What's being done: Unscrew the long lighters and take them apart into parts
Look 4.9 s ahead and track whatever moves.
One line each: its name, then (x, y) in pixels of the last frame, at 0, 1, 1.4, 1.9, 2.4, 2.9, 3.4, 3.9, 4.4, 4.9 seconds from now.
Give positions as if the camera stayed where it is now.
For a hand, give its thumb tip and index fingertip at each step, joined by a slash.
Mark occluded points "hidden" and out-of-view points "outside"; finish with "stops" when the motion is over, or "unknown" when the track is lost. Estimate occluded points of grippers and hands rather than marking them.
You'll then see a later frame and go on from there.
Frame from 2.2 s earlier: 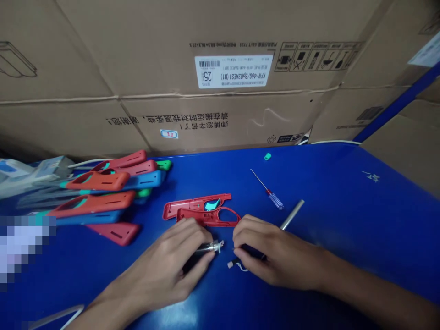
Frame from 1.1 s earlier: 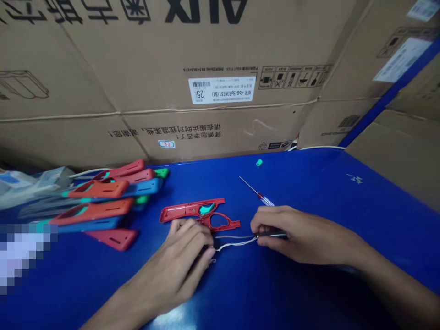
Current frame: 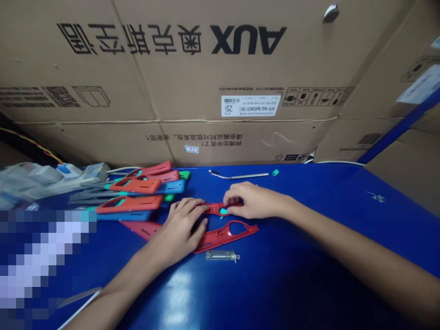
red lighter shell half: (212, 208) (207, 205) (218, 206) (226, 214) (225, 215) (222, 209) stops
red lighter shell half: (221, 236) (217, 235) (243, 223) (239, 233) (236, 232) (231, 226) (228, 228) (233, 225) (233, 225) (231, 231)
green lighter trigger: (224, 211) (222, 220) (249, 210) (250, 219) (263, 211) (266, 202) (259, 207) (264, 209) stops
clear fuel tank: (222, 256) (222, 256) (222, 256) (222, 256) (222, 256) (222, 256) (222, 256) (220, 262) (255, 209) (258, 205)
left hand: (205, 219)/(210, 212) (203, 211)/(206, 212) (218, 233)/(220, 214) (223, 236)/(226, 221) (226, 243)/(226, 220) (219, 226)/(223, 213) (223, 240)/(224, 214) (223, 235)/(225, 215) (224, 235)/(222, 215) (227, 244)/(224, 221)
right hand: (227, 209)/(227, 208) (229, 245)/(223, 223) (252, 232)/(248, 216) (250, 221)/(245, 219) (263, 211)/(258, 210) (269, 205)/(262, 204) (265, 210)/(259, 211) (236, 282)/(232, 267) (265, 214)/(259, 211) (260, 213)/(259, 209)

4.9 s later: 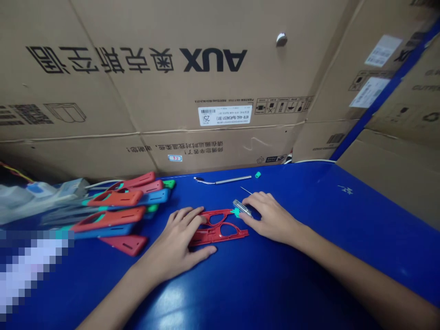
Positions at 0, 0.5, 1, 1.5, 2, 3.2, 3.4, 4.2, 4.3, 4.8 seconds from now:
red lighter shell half: (208, 216) (208, 218) (221, 219) (236, 215) (284, 178) (275, 174) (275, 173) (278, 170) (277, 168) (272, 171)
red lighter shell half: (215, 235) (213, 236) (228, 241) (229, 243) (274, 193) (279, 184) (279, 183) (281, 179) stops
green lighter trigger: (236, 212) (235, 214) (237, 215) (257, 197) (295, 175) (309, 172) (306, 172) (298, 174) stops
clear fuel tank: (242, 207) (240, 208) (243, 208) (257, 192) hidden (309, 171) (309, 172) (300, 173) (302, 173) (308, 177)
small purple-handled screwdriver: (247, 191) (247, 197) (247, 198) (255, 201) (260, 204) stops
left hand: (212, 248)/(208, 226) (209, 247)/(210, 234) (222, 232)/(216, 236) (231, 224)/(228, 230) (285, 186)/(283, 179) (273, 172)/(272, 167) unknown
right hand: (242, 214)/(242, 211) (242, 217)/(239, 218) (245, 216)/(242, 217) (261, 198)/(259, 201) (292, 178)/(292, 172) (310, 173)/(311, 172) (307, 177)/(308, 176) (299, 179)/(299, 176) (300, 179)/(300, 176) (310, 181)/(311, 181)

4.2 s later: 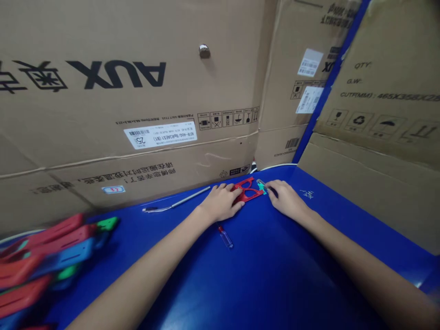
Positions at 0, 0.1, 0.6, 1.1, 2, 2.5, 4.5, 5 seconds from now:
green lighter collar: hidden hidden hidden hidden (146, 302) (150, 284) (203, 290) (204, 211)
metal lighter tube with wires: hidden hidden hidden hidden (132, 246) (141, 242) hidden hidden
left hand: (243, 204)/(242, 193) (242, 202)/(241, 191) (215, 209)/(215, 203) (22, 294)/(39, 265) outside (169, 287)/(179, 279) (216, 299)/(201, 319) (205, 215)/(207, 213)
right hand: (263, 192)/(264, 188) (264, 192)/(265, 187) (274, 193)/(275, 192) (233, 219)/(240, 218) outside outside unknown

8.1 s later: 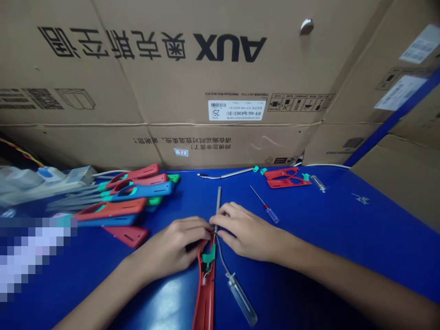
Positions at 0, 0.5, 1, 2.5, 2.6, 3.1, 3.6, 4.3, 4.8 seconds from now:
orange lighter shell half: (206, 289) (193, 288) (184, 296) (194, 288) stops
orange shell half with green switch: (262, 235) (272, 245) (272, 245) (272, 245) (272, 245) (272, 245) (272, 245) (272, 245) hidden
metal lighter tube with wires: (218, 207) (215, 206) (225, 211) (224, 203) (225, 203) (241, 201) (239, 201) (254, 224) (281, 225)
clear fuel tank: (241, 300) (241, 300) (241, 300) (241, 300) (241, 300) (225, 280) (217, 249) (210, 243) (213, 246)
green lighter trigger: (208, 257) (199, 257) (195, 263) (251, 203) stops
left hand: (205, 240)/(215, 247) (197, 237)/(197, 242) (204, 243)/(200, 250) (192, 287)/(200, 258) (192, 286)/(199, 259) (202, 264)/(203, 247) (223, 236)/(220, 234) (221, 251)/(219, 227) (221, 246)/(218, 216)
right hand: (222, 231)/(214, 230) (211, 252)/(207, 253) (210, 253)/(207, 261) (224, 229)/(209, 226) (226, 230)/(212, 229) (245, 212)/(220, 214) (251, 202)/(232, 203) (252, 222)/(252, 227) (227, 246)/(227, 255)

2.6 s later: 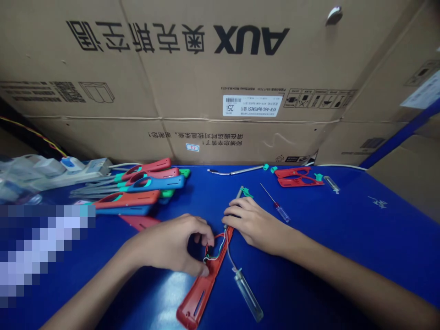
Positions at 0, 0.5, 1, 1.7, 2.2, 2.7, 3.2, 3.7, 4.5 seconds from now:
metal lighter tube with wires: (236, 198) (254, 196) (253, 196) (266, 220) (295, 222) (293, 221) (295, 221) (303, 220) (300, 221)
clear fuel tank: (248, 295) (236, 272) (230, 242) (221, 236) (224, 239) (223, 242) (219, 240) (220, 232) (218, 229)
left hand: (204, 275)/(211, 250) (214, 255)/(215, 239) (236, 230)/(232, 228) (234, 244)/(230, 221) (235, 239)/(229, 210) (230, 244)/(236, 246) (218, 241)/(224, 249) (226, 235)/(231, 222) (232, 222)/(236, 223)
right hand: (237, 224)/(222, 223) (258, 208)/(232, 208) (265, 198)/(245, 198) (264, 219)/(263, 223) (239, 240)/(238, 248) (252, 243)/(238, 250) (250, 239)/(237, 248) (237, 236)/(230, 231) (235, 220)/(231, 228)

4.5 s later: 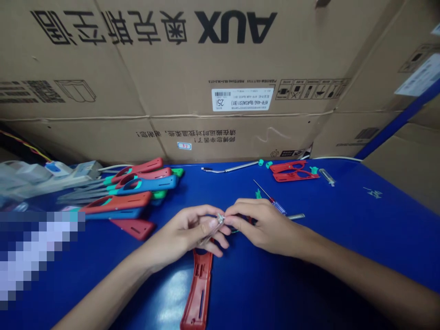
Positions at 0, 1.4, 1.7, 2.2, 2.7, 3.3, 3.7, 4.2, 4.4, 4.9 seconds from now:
green lighter trigger: (314, 171) (314, 171) (314, 171) (314, 171) (314, 171) (314, 171) (314, 171) (314, 171) (314, 171) (337, 174)
metal lighter tube with wires: (294, 217) (294, 217) (294, 217) (294, 217) (294, 203) (294, 193) (375, 217) outside outside outside
clear fuel tank: (212, 229) (216, 227) (219, 226) (218, 227) (213, 219) (206, 203) (233, 190) (255, 182) (287, 173) (285, 170)
left hand: (224, 222)/(229, 223) (221, 219)/(224, 199) (222, 219)/(231, 212) (223, 223)/(235, 218) (219, 214)/(222, 212) (213, 210)/(209, 204) (239, 195)/(240, 191) (263, 188)/(259, 182) (291, 181)/(286, 174) (334, 178)/(331, 171)
right hand: (228, 220)/(224, 228) (215, 252)/(220, 210) (219, 247)/(222, 212) (220, 250)/(223, 212) (244, 235)/(240, 188) (299, 201)/(302, 201) (350, 197)/(334, 205) outside unknown

